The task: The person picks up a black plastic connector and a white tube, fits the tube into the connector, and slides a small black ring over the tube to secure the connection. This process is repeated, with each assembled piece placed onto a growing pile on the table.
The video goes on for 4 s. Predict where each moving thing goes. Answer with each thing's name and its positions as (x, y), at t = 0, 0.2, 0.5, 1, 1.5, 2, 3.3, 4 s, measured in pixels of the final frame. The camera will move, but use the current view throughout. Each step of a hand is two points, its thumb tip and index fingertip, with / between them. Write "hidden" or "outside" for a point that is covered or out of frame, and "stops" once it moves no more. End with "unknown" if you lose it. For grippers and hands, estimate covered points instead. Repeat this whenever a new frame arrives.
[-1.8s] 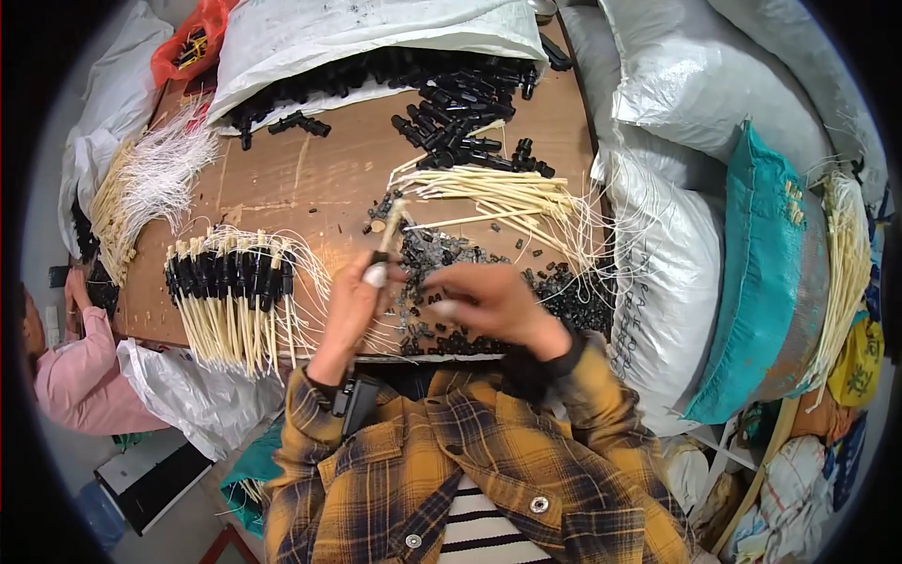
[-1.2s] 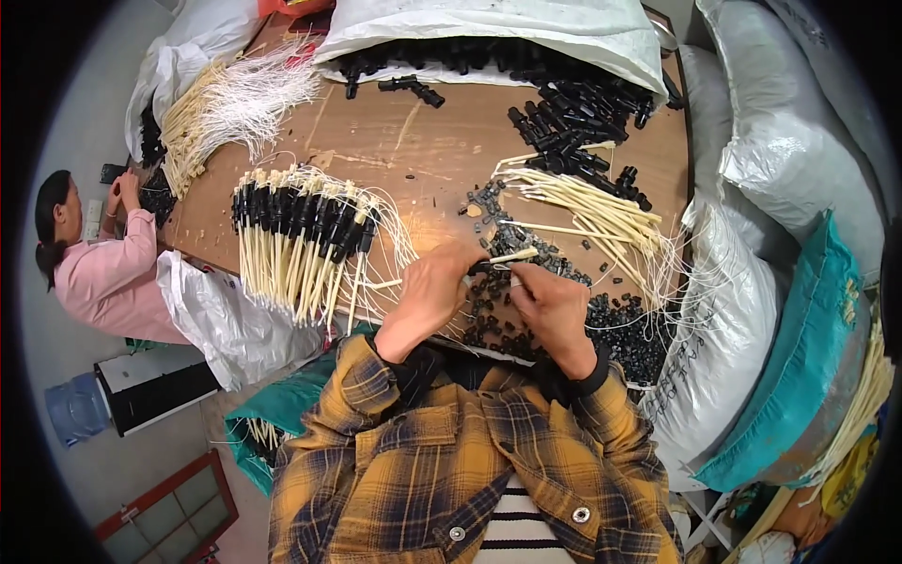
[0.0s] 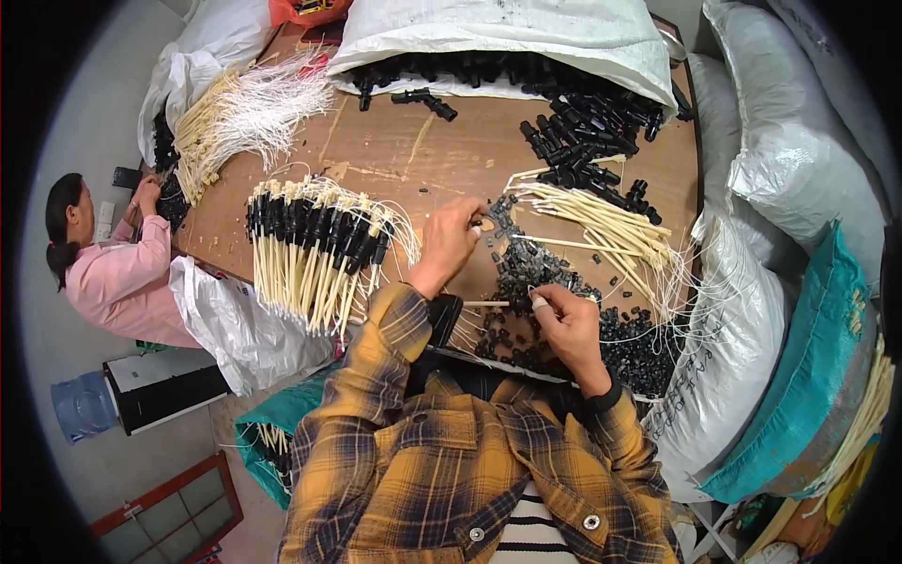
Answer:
cream tube with white string: (488, 303) (500, 288) (577, 298) (539, 299) hidden hidden hidden hidden
black plastic connector: hidden hidden hidden hidden hidden hidden (498, 191) (444, 239)
cream tube with white string: hidden hidden hidden hidden hidden hidden (576, 169) (526, 239)
small black ring: (476, 221) (507, 256) (522, 282) hidden hidden hidden hidden hidden
left hand: (472, 224)/(482, 208) (492, 252)/(504, 242) (515, 288)/(522, 278) (498, 300)/(525, 275) (486, 302)/(501, 290) (425, 208)/(422, 165) (489, 208)/(517, 178) (451, 248)/(445, 228)
right hand: (536, 298)/(535, 295) (547, 287)/(547, 285) (531, 289)/(531, 278) (538, 310)/(531, 286) (508, 306)/(525, 297) (517, 305)/(520, 279) (612, 162)/(609, 160) (593, 283)/(588, 274)

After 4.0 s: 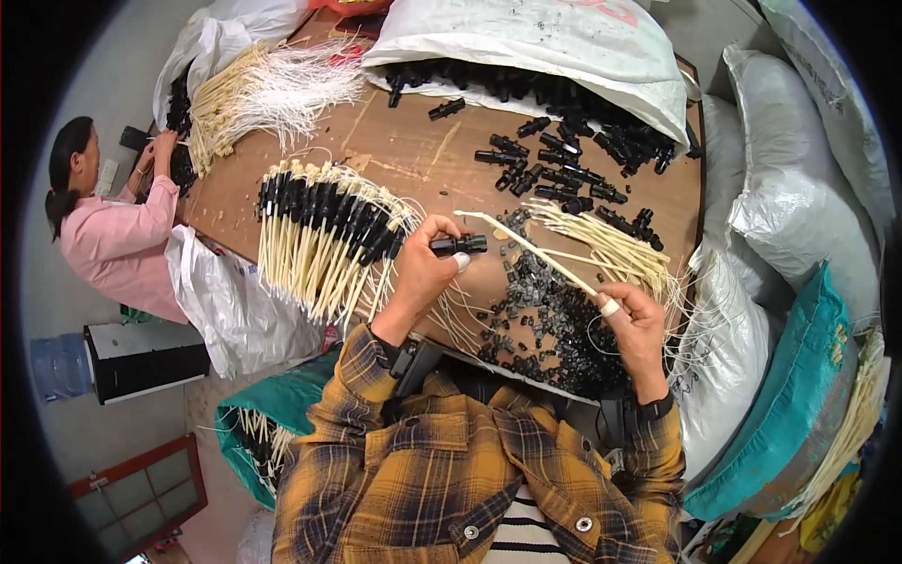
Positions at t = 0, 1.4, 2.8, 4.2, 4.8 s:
black plastic connector: (458, 245) (441, 272) (492, 290) (513, 340) (505, 306)
cream tube with white string: (538, 254) (478, 258) (520, 284) (472, 347) (432, 316)
left hand: (463, 255)/(460, 234) (447, 280)/(445, 267) (474, 299)/(495, 278) (430, 312)/(439, 295) (510, 307)/(517, 288)
right hand: (597, 300)/(592, 292) (573, 313)/(571, 326) (527, 301)/(528, 291) (528, 336)/(525, 330) (519, 309)/(515, 307)

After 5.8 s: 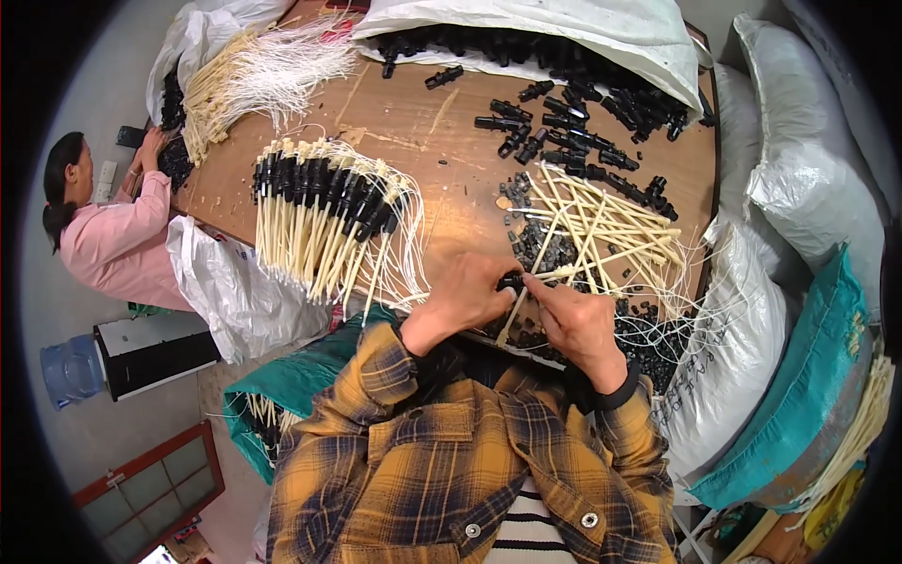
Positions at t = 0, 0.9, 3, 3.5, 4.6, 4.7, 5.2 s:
black plastic connector: (512, 281) (384, 213) hidden hidden hidden hidden hidden
black plastic connector: (513, 141) (513, 141) (501, 255) (509, 280) (527, 290) (535, 285) (531, 276)
cream tube with white string: hidden hidden (530, 249) (419, 273) (491, 287) (494, 281) (452, 245)
small black ring: hidden hidden hidden hidden (478, 188) (491, 199) (542, 274)
left hand: (508, 287)/(521, 267) (385, 171)/(382, 139) (483, 266)/(506, 242) (504, 285)/(521, 266) (476, 187)/(478, 180) (484, 206)/(487, 199) (530, 284)/(554, 267)
right hand: (551, 303)/(530, 277) (526, 283)/(551, 287) (540, 275)/(540, 266) (525, 288)/(524, 275) (545, 287)/(541, 286) (552, 285)/(549, 280) (553, 277)/(551, 269)

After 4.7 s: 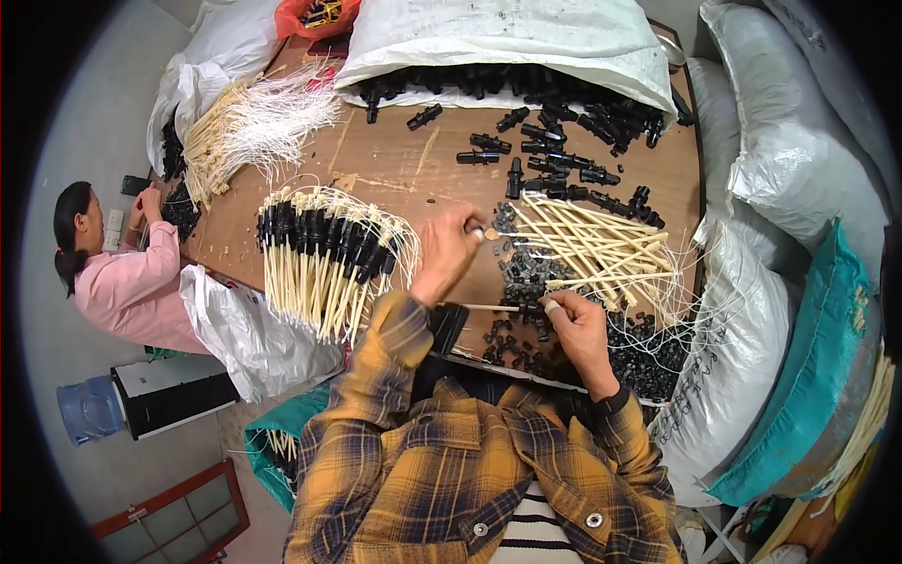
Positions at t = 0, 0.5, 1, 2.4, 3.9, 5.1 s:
cream tube with white string: (492, 307) (448, 278) (426, 293) hidden hidden hidden
black plastic connector: (514, 178) (514, 178) (514, 178) (514, 178) (404, 220) (458, 264)
cream tube with white string: hidden hidden hidden hidden (582, 268) (479, 242)
small black ring: (483, 228) (534, 297) hidden hidden hidden hidden
left hand: (477, 236)/(480, 229) (523, 307)/(544, 289) (511, 294)/(519, 276) (448, 221)/(461, 190) (407, 230)/(413, 197) (460, 270)/(456, 269)
right hand: (547, 305)/(544, 301) (547, 298)/(544, 290) (536, 310)/(534, 296) (614, 283)/(619, 275) (629, 305)/(628, 294) (618, 278)/(610, 254)

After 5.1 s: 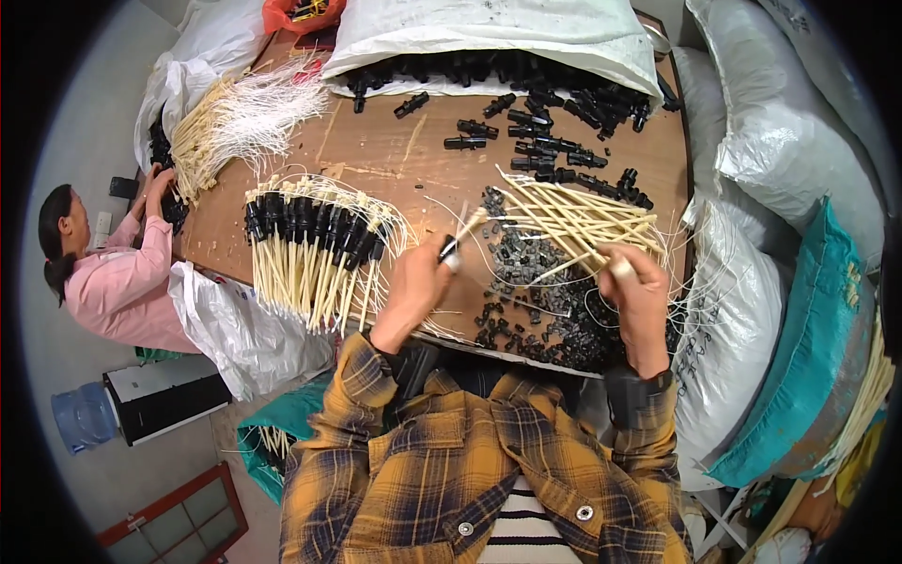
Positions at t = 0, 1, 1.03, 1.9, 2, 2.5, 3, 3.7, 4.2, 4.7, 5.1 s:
black plastic connector: (448, 250) (487, 268) (488, 267) (500, 293) (505, 296) (525, 310) (520, 286) (538, 297) (528, 291) (353, 221) hidden
cream tube with white string: (469, 227) (517, 254) (515, 257) (494, 301) (492, 306) (480, 330) (441, 307) (441, 293) (420, 300) hidden hidden
left hand: (451, 256)/(446, 255) (476, 280)/(491, 258) (474, 281)/(489, 258) (481, 294)/(503, 273) (486, 298)/(511, 284) (476, 233)/(487, 215) (522, 281)/(527, 269) (522, 293)/(541, 275) (512, 299)/(524, 284) (363, 220)/(345, 187) (466, 172)/(463, 163)
right hand: (610, 258)/(601, 235) (527, 292)/(525, 281) (528, 291)/(526, 279) (516, 299)/(513, 280) (515, 304)/(512, 289) (539, 297)/(537, 298) (536, 280)/(534, 281) (560, 281)/(552, 280) (532, 303)/(538, 290) (543, 276)/(548, 261) (583, 268)/(583, 262)

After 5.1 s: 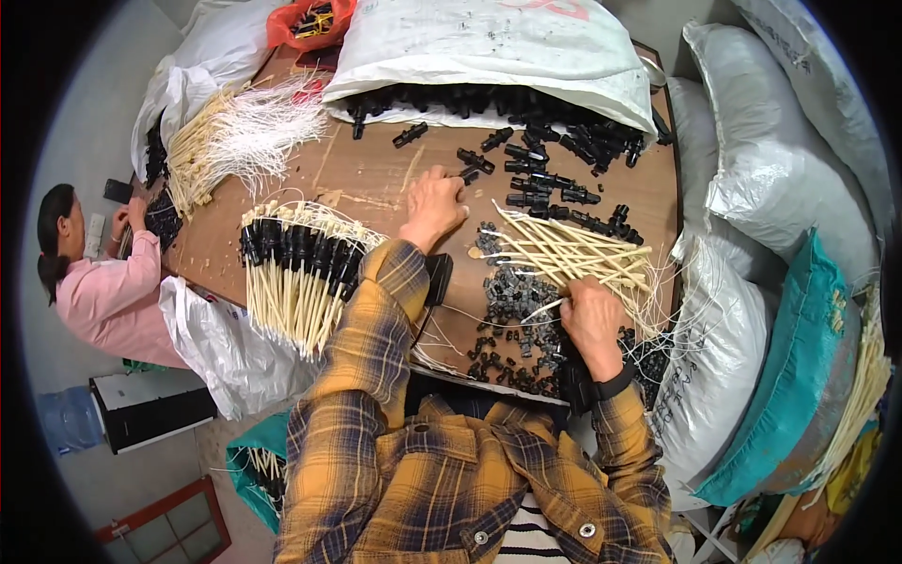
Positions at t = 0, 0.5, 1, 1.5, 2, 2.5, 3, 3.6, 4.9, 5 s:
black plastic connector: (464, 176) (464, 194) (450, 224) (458, 263) (462, 289) (520, 318) (474, 301) (497, 316) hidden hidden
cream tube with white string: hidden hidden hidden (573, 277) (509, 309) (407, 320) (504, 284) (404, 318) (435, 331) (435, 329)
left hand: (458, 203)/(456, 193) (466, 207)/(477, 196) (439, 235)/(450, 212) (461, 277)/(472, 248) (463, 299)/(482, 283) (491, 335)/(519, 331) (481, 315)/(488, 303) (474, 324)/(497, 301) (515, 325)/(533, 318) (514, 325)/(535, 318)
right hand: (572, 299)/(572, 293) (570, 283)/(574, 278) (571, 273)/(576, 272) (568, 269)/(567, 260) (547, 341)/(539, 324) (523, 319)/(524, 302) (504, 340)/(507, 318) (511, 324)/(514, 312) (520, 320)/(517, 314) (521, 322)/(517, 316)

